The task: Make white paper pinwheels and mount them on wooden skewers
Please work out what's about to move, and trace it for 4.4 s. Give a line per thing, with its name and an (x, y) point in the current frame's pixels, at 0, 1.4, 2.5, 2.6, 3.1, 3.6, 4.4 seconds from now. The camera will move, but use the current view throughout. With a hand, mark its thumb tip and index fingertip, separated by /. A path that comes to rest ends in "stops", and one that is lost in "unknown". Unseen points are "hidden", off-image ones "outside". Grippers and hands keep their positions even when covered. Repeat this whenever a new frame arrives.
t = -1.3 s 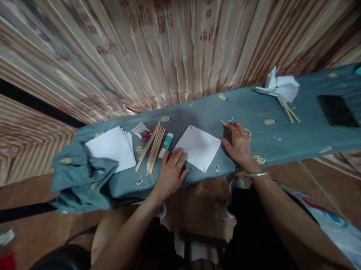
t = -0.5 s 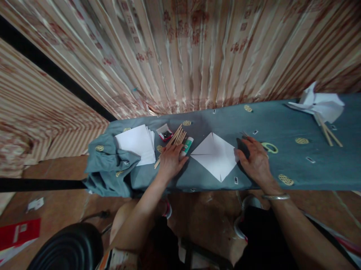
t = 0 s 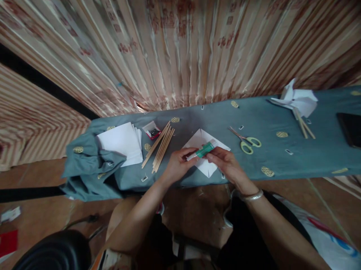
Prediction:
white paper square with slit corners (pinwheel): (205, 159) (204, 148) stops
green and white glue stick: (204, 150) (217, 144) (211, 143) (210, 143) (208, 145) (209, 146) (212, 145)
white glue stick cap: (191, 157) (178, 148) stops
left hand: (200, 157)/(200, 151) (212, 171)/(213, 156) (213, 171)/(211, 160) (213, 171)/(210, 159) (213, 171)/(209, 161) (212, 171)/(209, 160) (212, 171)/(211, 158)
right hand: (206, 156)/(204, 154) (210, 149)/(212, 144) (205, 149)/(210, 146) (205, 149)/(209, 146) (203, 150)/(208, 147) (205, 152)/(208, 147) (207, 151)/(210, 149)

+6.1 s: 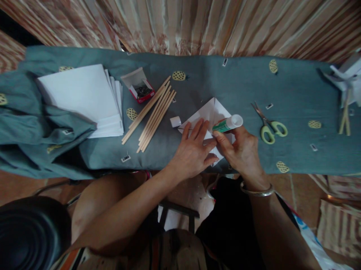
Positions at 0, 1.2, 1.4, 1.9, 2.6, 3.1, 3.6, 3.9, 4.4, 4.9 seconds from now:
white paper square with slit corners (pinwheel): (211, 130) (215, 134) (215, 134) (215, 134) (215, 134) (215, 134) (215, 134) (217, 133) (223, 133) (221, 132)
green and white glue stick: (227, 124) (259, 118) (247, 122) (226, 128) (218, 132) (192, 128) (172, 122) stops
white glue stick cap: (175, 121) (176, 122) (176, 123) (195, 131) (197, 135) (174, 136) (159, 132) stops
left hand: (216, 158)/(215, 144) (197, 138)/(200, 116) (176, 128)/(179, 116) (196, 138)/(200, 126) (197, 141)/(202, 131) (181, 137)/(181, 128) (168, 134)/(165, 118) (194, 150)/(204, 146) (203, 148)/(207, 144) (209, 155)/(210, 153)
right hand: (215, 132)/(219, 129) (256, 117)/(252, 119) (247, 120)/(240, 123) (229, 130)/(224, 130) (217, 132)/(214, 134) (204, 136)/(204, 131) (228, 149)/(226, 138) (225, 161)/(218, 148) (230, 160)/(227, 143) (232, 156)/(223, 144)

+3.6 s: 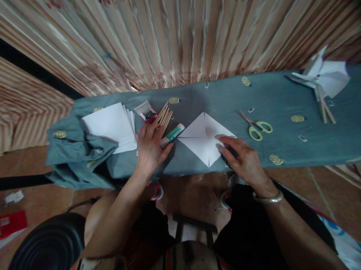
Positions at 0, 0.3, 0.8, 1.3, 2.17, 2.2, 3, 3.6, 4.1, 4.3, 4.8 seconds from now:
white paper square with slit corners (pinwheel): (206, 138) (207, 138) (212, 137) (211, 138) (210, 137) (210, 137) (210, 137) (210, 137) (208, 136) (211, 138) (214, 138)
left hand: (171, 144)/(167, 132) (193, 154)/(201, 149) (200, 150)/(203, 147) (206, 156)/(207, 155) (206, 150)/(207, 147) (206, 150)/(208, 146) (205, 150)/(208, 147) (205, 149)/(207, 148) (205, 151)/(206, 149) (206, 151)/(205, 148) (199, 146)/(204, 143)
right hand: (220, 149)/(217, 140) (220, 159)/(213, 149) (225, 158)/(218, 144) (226, 155)/(217, 146) (216, 146)/(215, 147) (216, 145)/(215, 147) (215, 143)/(214, 142) (216, 146)/(207, 137) (214, 146)/(203, 138) (231, 136)/(223, 121) (233, 136)/(234, 128)

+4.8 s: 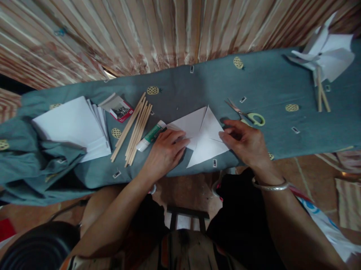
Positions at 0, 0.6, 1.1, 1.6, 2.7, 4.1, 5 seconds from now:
white paper square with slit corners (pinwheel): (201, 136) (204, 141) (202, 142) (203, 142) (201, 143) (201, 139) (205, 143)
left hand: (184, 147)/(190, 142) (204, 170)/(204, 157) (202, 167)/(204, 163) (201, 169)/(210, 158) (202, 167)/(206, 161) (201, 167)/(202, 165) (189, 157)/(195, 153)
right hand: (222, 133)/(223, 123) (226, 145)/(227, 139) (228, 155)/(219, 146) (211, 153)/(210, 153) (207, 149)/(206, 149) (202, 157)/(193, 145) (224, 132)/(222, 128)

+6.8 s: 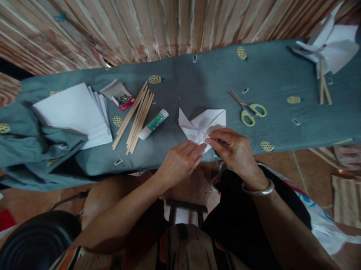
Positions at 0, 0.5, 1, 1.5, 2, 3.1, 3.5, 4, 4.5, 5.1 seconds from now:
left hand: (202, 157)/(205, 149) (203, 158)/(207, 156) (201, 153)/(208, 152) (201, 154)/(206, 152) (201, 153)/(207, 152) (198, 154)/(200, 155) (199, 155)/(199, 155) (198, 157)/(200, 154) (198, 157)/(198, 155) (198, 156)/(199, 152)
right hand: (208, 140)/(206, 142) (205, 139)/(203, 135) (209, 142)/(201, 139) (207, 143)/(201, 140) (207, 143)/(199, 139) (201, 142)/(196, 137) (201, 143)/(195, 136) (204, 144)/(196, 133) (202, 144)/(196, 134) (218, 122)/(213, 106)

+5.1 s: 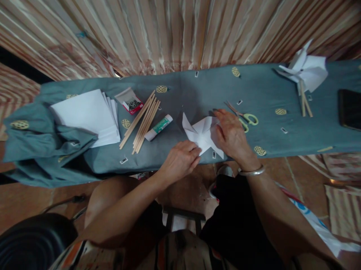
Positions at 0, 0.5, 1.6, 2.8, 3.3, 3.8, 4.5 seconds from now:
left hand: (199, 157)/(199, 154) (189, 145)/(192, 141) (203, 158)/(203, 156) (202, 159)/(209, 155) stops
right hand: (217, 127)/(213, 113) (227, 127)/(225, 118) (217, 149)/(213, 141) (208, 143)/(203, 141) (210, 145)/(205, 143) (210, 149)/(199, 142) (207, 149)/(201, 144)

